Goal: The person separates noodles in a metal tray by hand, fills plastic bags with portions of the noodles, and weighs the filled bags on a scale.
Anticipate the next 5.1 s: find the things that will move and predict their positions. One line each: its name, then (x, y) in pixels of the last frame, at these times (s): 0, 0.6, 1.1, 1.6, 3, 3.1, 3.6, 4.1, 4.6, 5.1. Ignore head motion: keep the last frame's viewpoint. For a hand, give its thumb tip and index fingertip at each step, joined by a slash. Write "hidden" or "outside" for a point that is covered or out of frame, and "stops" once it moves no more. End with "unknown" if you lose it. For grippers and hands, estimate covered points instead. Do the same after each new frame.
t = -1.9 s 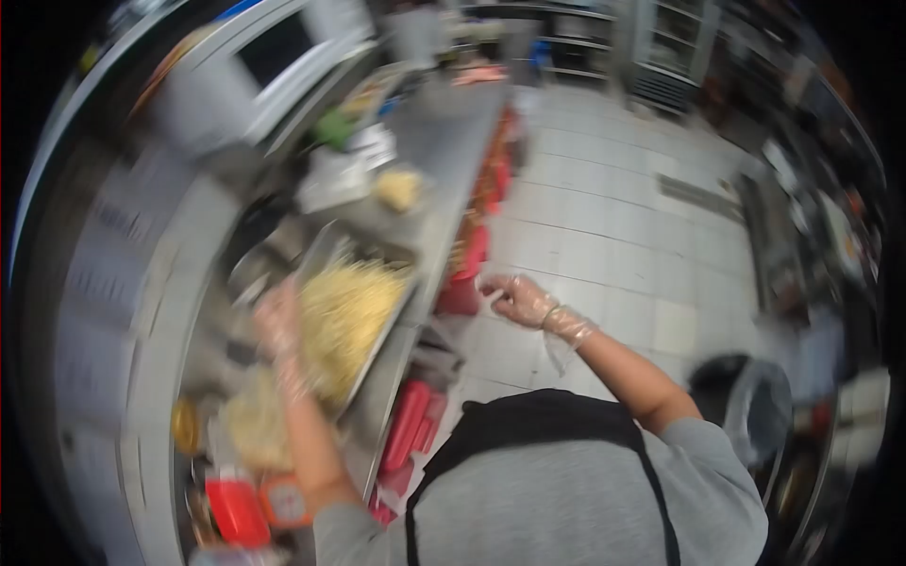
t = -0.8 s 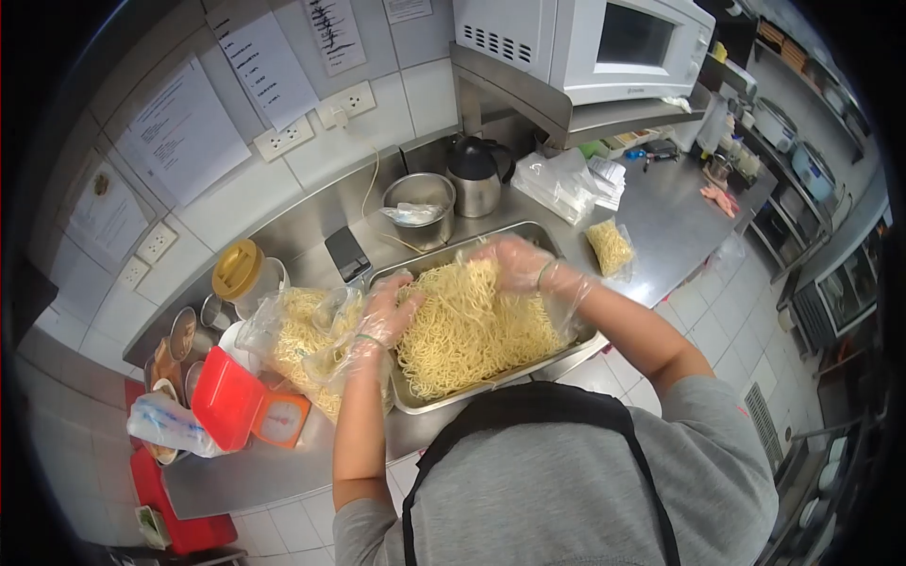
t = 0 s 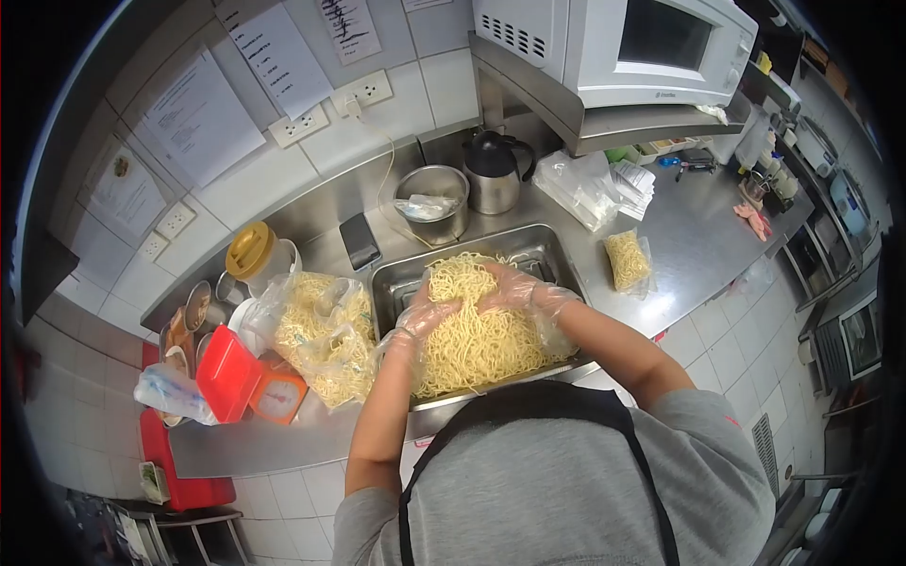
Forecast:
loose yellow noodles: (471, 323) (481, 323) (471, 304) (473, 302) (498, 340) (497, 344) (494, 344) (480, 334) (485, 323) (469, 324)
left hand: (461, 302)/(439, 276) (424, 311)/(416, 272) (478, 366)/(439, 332) (437, 299)/(426, 254) (462, 329)/(455, 311) (464, 334)/(457, 316) (450, 336)/(430, 314) (445, 327)/(427, 292) (415, 331)/(402, 284) (401, 385)/(384, 343)
right hand: (478, 308)/(474, 266) (497, 274)/(478, 232) (502, 346)/(500, 304) (497, 255)/(476, 231) (438, 251)/(442, 251) (419, 249)/(419, 247) (401, 247)/(402, 247) (466, 306)/(448, 279) (480, 270)/(467, 245) (481, 350)/(442, 334)

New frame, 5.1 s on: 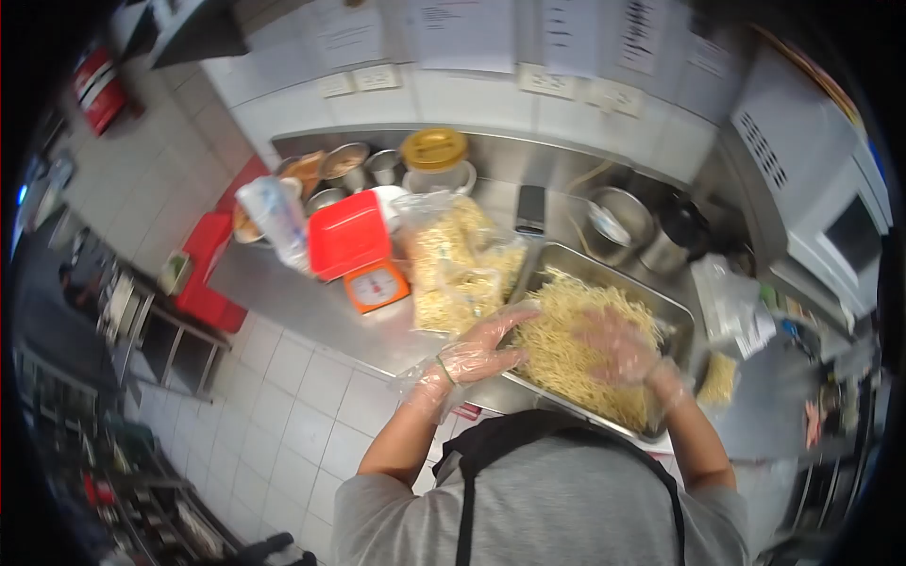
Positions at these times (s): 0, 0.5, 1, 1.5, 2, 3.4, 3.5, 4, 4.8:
loose yellow noodles: (578, 347) (578, 347) (578, 347) (578, 347) (578, 347) (629, 337) (628, 336) (585, 349) (602, 356)
clear plastic bag: hidden hidden (275, 203) (253, 112) (577, 244) (559, 262) (559, 262) (561, 259) (639, 273)
left hand: (527, 355)/(536, 311) (281, 188)/(266, 157) (277, 172)/(273, 169) (201, 80)/(205, 82) (547, 172)/(555, 175) (533, 286)/(533, 257) (531, 287)/(535, 255) (539, 281)/(540, 252) (600, 313)/(646, 287)
right hand: (590, 371)/(572, 337) (573, 373)/(558, 358) (569, 373)/(556, 355) (575, 363)/(560, 334) (608, 283)/(620, 224) (726, 213)/(721, 164) (722, 210)/(719, 162) (583, 348)/(595, 300) (632, 298)/(617, 296)

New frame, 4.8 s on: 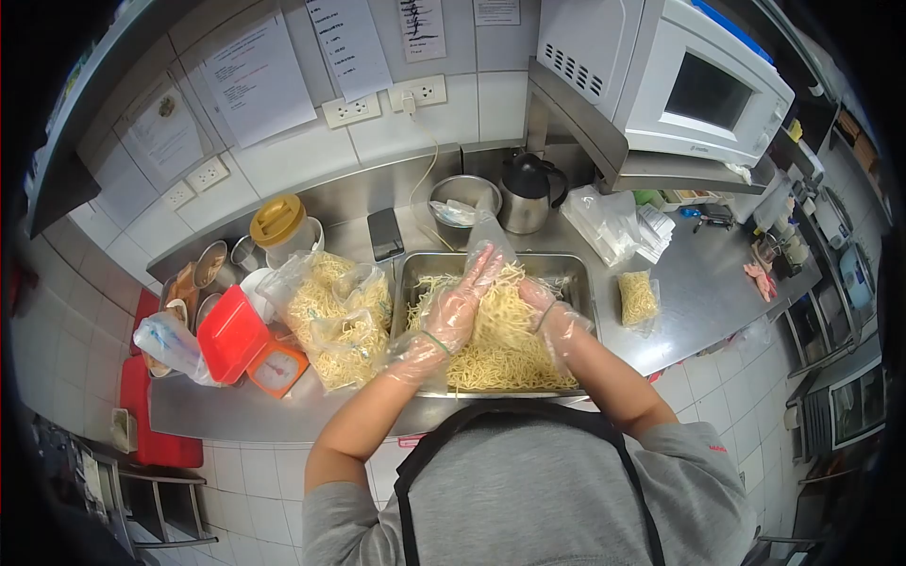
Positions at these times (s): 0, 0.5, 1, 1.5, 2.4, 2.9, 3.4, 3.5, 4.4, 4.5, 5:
loose yellow noodles: (498, 337) (501, 346) (477, 341) stops
clear plastic bag: (487, 248) (463, 279) (438, 282) (435, 284) (427, 276) (435, 284) (299, 248) (240, 256) (221, 361) (220, 360) (214, 344)
left hand: (468, 302)/(498, 257) (467, 302)/(464, 249) (434, 285)/(429, 244) (433, 299)/(430, 262) (423, 275)/(412, 246) (422, 277)/(426, 260) (232, 226)/(233, 194) (184, 236)/(183, 208) (226, 382)/(206, 367) (227, 398)/(212, 383) (209, 356)/(200, 326)
right hand: (500, 271)/(485, 276) (445, 267)/(444, 267) (473, 269)/(468, 223) (463, 294)/(449, 267) (444, 293)/(456, 282) (458, 259)/(455, 243) (447, 356)/(434, 314) (448, 352)/(435, 311) (448, 350)/(436, 312) (449, 350)/(436, 311) (459, 336)/(440, 309)

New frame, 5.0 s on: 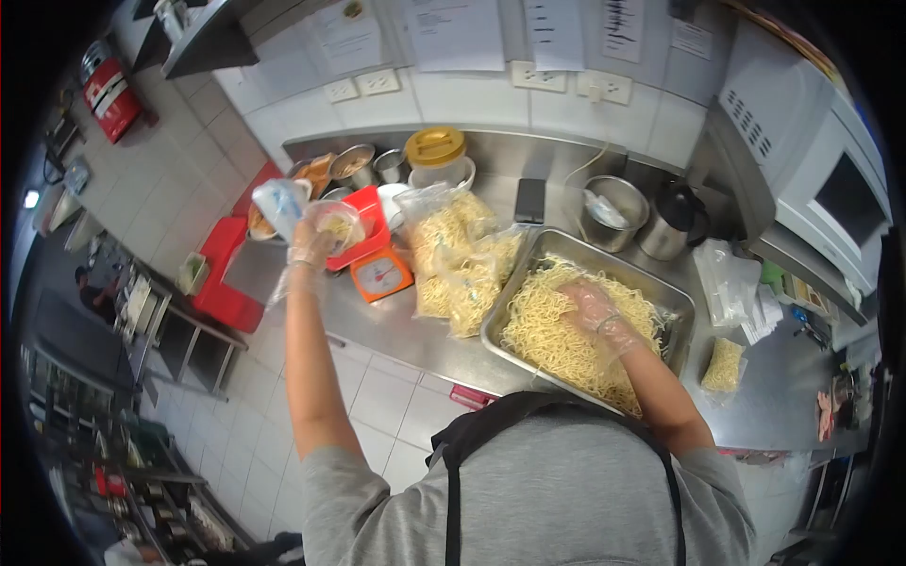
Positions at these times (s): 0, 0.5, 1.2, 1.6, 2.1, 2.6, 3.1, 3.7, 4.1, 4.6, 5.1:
loose yellow noodles: (578, 328) (624, 327) stops
clear plastic bag: (334, 226) (508, 234) (581, 292) (562, 281) (567, 286) (569, 297) (556, 285) (550, 288) (414, 180) (343, 215) (347, 237)
left hand: (324, 234)/(327, 205) (477, 217)/(486, 168) (572, 296)/(586, 245) (557, 280)/(565, 235) (570, 283)/(568, 243) (569, 275)/(569, 273) (542, 277)/(559, 241) (526, 283)/(552, 245) (367, 139)/(385, 106) (318, 213)/(320, 178) (323, 267)/(323, 237)
right hand: (562, 320)/(556, 288) (638, 260)/(627, 247) (585, 294)/(579, 282) (573, 290)/(584, 240) (587, 272)/(576, 261) (606, 242)/(623, 256) (560, 335)/(582, 309) (589, 250)/(581, 251) (583, 309)/(601, 285) (581, 309)/(596, 286) (586, 311)/(603, 289)

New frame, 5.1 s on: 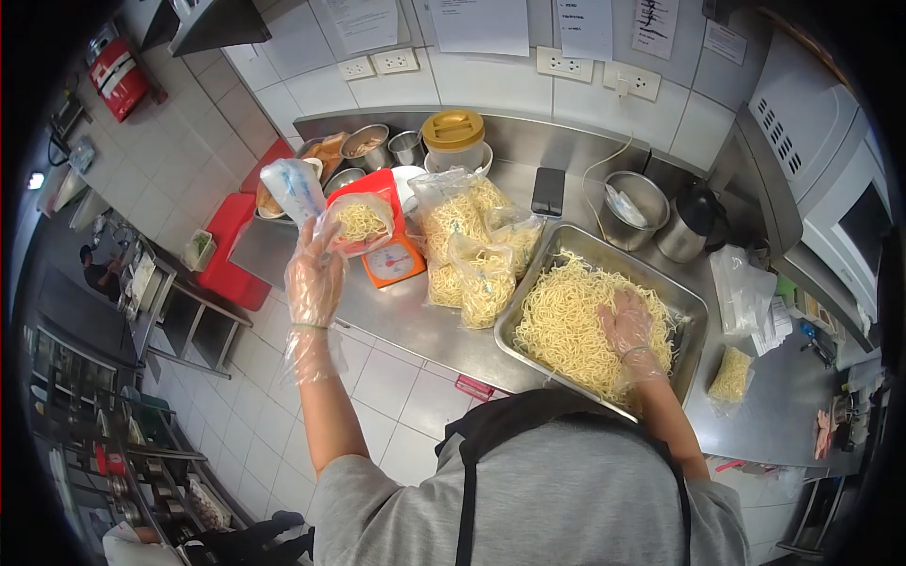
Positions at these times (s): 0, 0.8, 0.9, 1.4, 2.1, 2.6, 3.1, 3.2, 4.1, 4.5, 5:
clear plastic bag: (358, 224) (368, 185) (381, 172) (587, 311) (608, 310) (608, 304) (584, 161) (575, 151) (498, 157) (493, 170) (492, 152)
left hand: (332, 255)/(332, 223) (347, 184)/(343, 146) (364, 165)/(364, 119) (564, 324)/(586, 278) (605, 324)/(617, 295) (596, 309)/(607, 266) (579, 135)/(562, 103) (569, 126)/(548, 97) (492, 152)/(481, 145) (479, 173)/(473, 172) (407, 120)/(375, 91)
right hand: (601, 310)/(619, 289) (610, 326)/(627, 306) (615, 313)/(630, 290) (580, 324)/(577, 314) (619, 277)/(617, 263) (762, 274)/(747, 253) (637, 341)/(659, 317) stops

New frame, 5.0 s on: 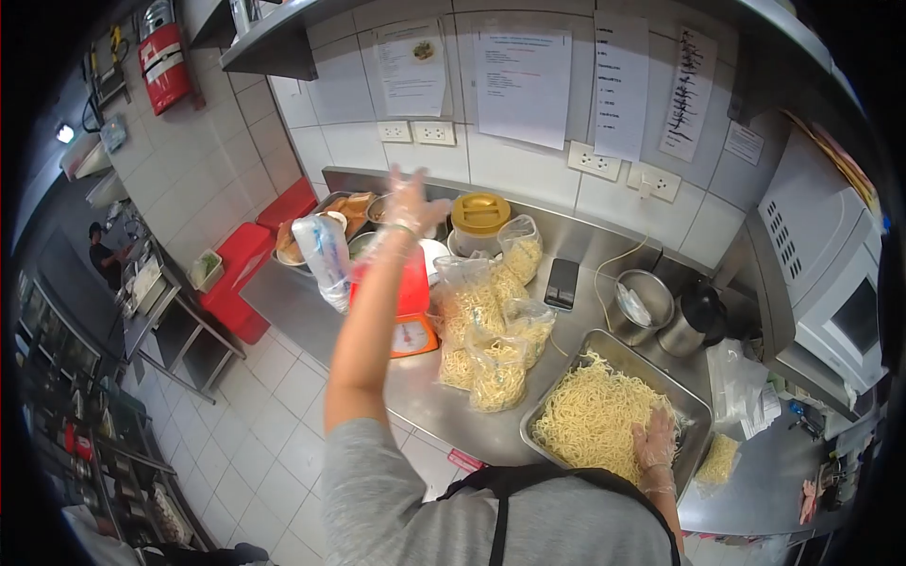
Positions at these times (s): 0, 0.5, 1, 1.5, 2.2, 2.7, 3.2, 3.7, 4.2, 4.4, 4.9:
loose yellow noodles: (600, 419) (600, 419) (600, 419) (600, 419) (600, 419) (600, 419) (600, 419) (600, 419) (611, 428) (644, 421) (616, 427)
clear plastic bag: (520, 250) (520, 250) (520, 250) (520, 250) (584, 251) (568, 345) (543, 333) (541, 325) stops
clear plastic bag: hidden (328, 248) (366, 168) (655, 402) (651, 422) (673, 432) (637, 396) (628, 363) (588, 345) (586, 344) (588, 336)
left hand: (447, 205)/(419, 168) (333, 215)/(328, 215) (299, 121)/(308, 107) (647, 319)/(644, 298) (568, 218)/(566, 216) (576, 310)/(571, 306) (527, 326)/(534, 312) (591, 367)/(602, 343) (560, 369)/(564, 346) (563, 368)/(564, 345) (564, 362)/(571, 328)
right hand: (634, 429)/(657, 406) (635, 428)/(657, 407) (634, 426)/(661, 403) (664, 405)/(670, 391) (661, 422)/(655, 420) (673, 440)/(672, 436) (639, 407)/(645, 400) (641, 397)/(652, 366) (604, 416)/(611, 386) (656, 382)/(668, 351) (617, 420)/(633, 386)

